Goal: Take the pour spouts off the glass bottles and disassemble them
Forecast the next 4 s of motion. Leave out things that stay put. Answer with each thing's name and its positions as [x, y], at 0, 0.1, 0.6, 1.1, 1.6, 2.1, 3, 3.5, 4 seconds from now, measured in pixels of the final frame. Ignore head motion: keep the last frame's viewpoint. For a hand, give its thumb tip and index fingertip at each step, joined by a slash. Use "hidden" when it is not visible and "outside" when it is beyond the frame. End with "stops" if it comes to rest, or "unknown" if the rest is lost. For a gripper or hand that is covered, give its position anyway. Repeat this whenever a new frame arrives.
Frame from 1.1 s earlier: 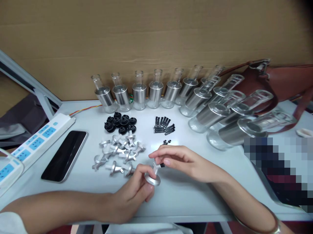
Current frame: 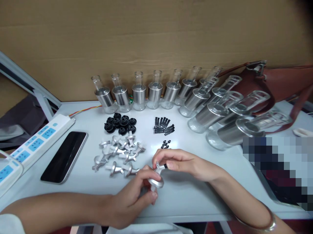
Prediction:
silver pour spout: [157, 178] [157, 179] [168, 152] [172, 151] [172, 156] [171, 160] [169, 149] [169, 150] [159, 162]
small black cap: [165, 166] [166, 167] [172, 139] [171, 137] [167, 151] [166, 156] hidden hidden hidden
black ribbed stopper: hidden hidden hidden hidden [147, 159] [152, 164] [148, 159] [149, 169] [148, 164]
left hand: [152, 191]/[158, 181] [156, 197]/[162, 184] [121, 119]/[124, 115] [120, 116]/[119, 120] [136, 153]/[140, 158] [141, 160]/[145, 164] [144, 167]/[144, 161] [144, 174]/[144, 167] [144, 168]/[143, 162]
right hand: [166, 164]/[156, 168] [166, 166]/[157, 169] [171, 137]/[162, 139] [170, 134]/[163, 141] [160, 168]/[153, 153] [156, 173]/[158, 162] [171, 142]/[164, 140] [171, 144]/[171, 144] [160, 161]/[166, 160]

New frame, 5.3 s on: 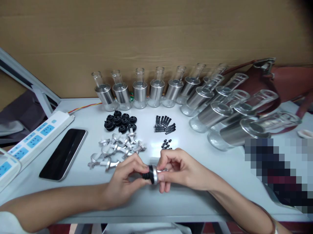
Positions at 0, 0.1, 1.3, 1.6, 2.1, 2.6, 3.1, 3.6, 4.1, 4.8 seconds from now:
silver pour spout: [156, 174] [156, 173] [160, 166] [159, 167] [153, 168] [153, 170] [152, 169] [152, 160] [154, 163] [155, 168]
black ribbed stopper: [149, 175] [149, 173] [153, 166] [153, 170] [152, 174] [153, 176] [152, 174] [152, 169] [153, 173] [151, 175]
left hand: [151, 178]/[149, 175] [151, 179]/[150, 176] [145, 170]/[146, 165] [147, 173]/[147, 170] [152, 175]/[151, 167] [147, 183]/[142, 174] [148, 179]/[141, 172] [153, 175]/[152, 160] [152, 177]/[153, 164] [153, 180]/[160, 171]
right hand: [156, 180]/[164, 172] [155, 180]/[163, 173] [158, 170]/[148, 161] [153, 176]/[151, 166] [160, 183]/[156, 170] [159, 187]/[153, 178] [159, 187]/[155, 175] [155, 175]/[159, 165] [180, 132]/[180, 134] [180, 131]/[181, 132]

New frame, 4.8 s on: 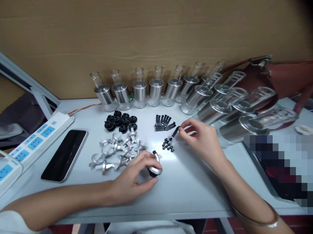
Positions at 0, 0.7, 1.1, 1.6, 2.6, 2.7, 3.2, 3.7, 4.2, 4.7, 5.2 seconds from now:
black ribbed stopper: [153, 174] [155, 176] [156, 179] [156, 179] [155, 176] [155, 176] [154, 177] [155, 181] [155, 182] [150, 177] [150, 176]
black spout lever: [176, 131] [163, 153] [163, 159] [163, 159] [159, 154] [159, 154] [159, 155] [161, 159] [162, 160] [159, 158] [159, 157]
left hand: [155, 178]/[161, 170] [158, 183]/[156, 157] [159, 187]/[157, 153] [158, 187]/[157, 153] [158, 183]/[152, 155] [158, 183]/[153, 155] [157, 185]/[152, 156] [159, 189]/[155, 157] [158, 190]/[156, 156] [153, 182]/[154, 152] [156, 182]/[153, 151]
right hand: [180, 129]/[181, 131] [163, 150]/[163, 151] [160, 154]/[159, 157] [161, 154]/[157, 156] [159, 161]/[156, 153] [158, 161]/[159, 156] [162, 162]/[162, 158] [167, 166]/[155, 168] [165, 167]/[158, 166] [162, 164]/[150, 163] [162, 162]/[150, 167]

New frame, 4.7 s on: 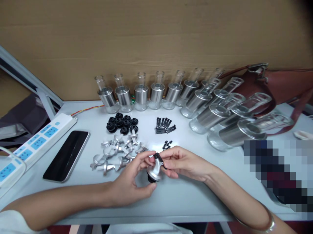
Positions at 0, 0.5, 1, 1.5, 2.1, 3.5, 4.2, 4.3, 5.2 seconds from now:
silver pour spout: [156, 170] [155, 170] [153, 170] [152, 168] [152, 168] [156, 174] [182, 150] [179, 147] [224, 162]
black ribbed stopper: [151, 179] [151, 178] [150, 177] [148, 175] [149, 175] [152, 182] [178, 163] [175, 158] [217, 176]
black spout lever: [159, 159] [160, 159] [158, 157] [157, 158] [157, 157] [161, 162] [190, 132] [191, 131] [232, 145]
glass bottle with steel sleeve: [107, 98] [107, 98] [107, 98] [107, 98] [107, 98] [107, 98] [107, 98] [107, 98] [71, 116]
left hand: [154, 184]/[155, 154] [156, 184]/[154, 153] [155, 183]/[152, 151] [154, 181]/[153, 154] [155, 181]/[152, 156] [158, 188]/[158, 156] [152, 179]/[155, 161] [148, 172]/[153, 160] unknown
right hand: [163, 165]/[151, 165] [163, 164]/[151, 169] [161, 161]/[149, 165] [160, 162]/[152, 166] [161, 162]/[149, 164] [160, 171]/[154, 172] [184, 137]/[170, 141] [184, 135]/[170, 128] [225, 135]/[199, 126]

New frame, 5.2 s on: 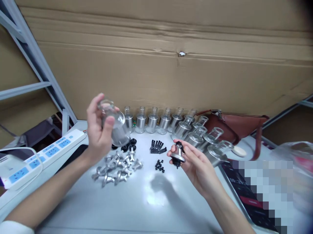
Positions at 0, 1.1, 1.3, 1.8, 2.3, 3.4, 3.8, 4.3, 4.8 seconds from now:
silver pour spout: [179, 155] [165, 167] [169, 171] [167, 169] [142, 143] [115, 106] stops
black ribbed stopper: [177, 162] hidden hidden hidden hidden [116, 110] stops
black spout lever: [180, 146] [172, 160] [174, 161] [170, 160] [142, 133] [114, 101] stops
glass bottle with steel sleeve: [116, 127] [157, 185] [159, 187] [153, 188] [144, 165] [117, 122] stops
silver pour spout: [137, 164] [137, 164] [137, 164] [137, 164] [137, 164] [137, 164] [137, 164] [142, 162] [145, 166]
left hand: [112, 118]/[104, 96] [159, 189]/[155, 164] [163, 193]/[169, 164] [160, 184]/[167, 168] [142, 157]/[145, 147] [120, 112]/[113, 105] [143, 185]/[148, 176] [156, 195]/[153, 196] [142, 166]/[145, 173]
right hand: [184, 145]/[175, 143] [177, 171]/[159, 158] [179, 176]/[156, 161] [161, 181]/[153, 161] [185, 183]/[183, 141] [165, 146]/[160, 142] [150, 158]/[146, 157] [147, 161]/[146, 162] [148, 173]/[150, 177]

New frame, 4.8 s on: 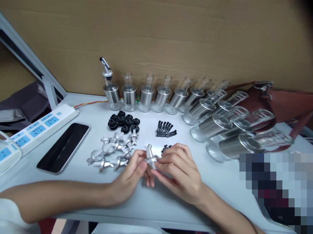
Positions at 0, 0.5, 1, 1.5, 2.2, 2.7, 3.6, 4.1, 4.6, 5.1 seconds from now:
silver pour spout: [151, 158] [153, 159] [158, 167] [175, 181] [167, 184] [161, 175] [158, 170] [159, 167] [159, 169] [156, 170]
small black cap: hidden hidden hidden hidden hidden [172, 146] [170, 145] [166, 154] [166, 161] [160, 166]
left hand: [146, 159]/[149, 162] [146, 161]/[149, 161] [147, 168]/[151, 169] [153, 173]/[150, 171] [156, 172]/[154, 172] [158, 189]/[163, 172] [155, 179]/[162, 174] [157, 180]/[161, 176] [158, 180]/[163, 179] [152, 177]/[159, 183]
right hand: [155, 168]/[157, 173] [163, 169]/[164, 178] [162, 157]/[157, 155] [155, 162]/[153, 164] [168, 179]/[160, 167] [160, 169]/[161, 172] [175, 146]/[169, 146] [166, 158]/[168, 155] [165, 167]/[165, 162] [160, 167]/[163, 168]

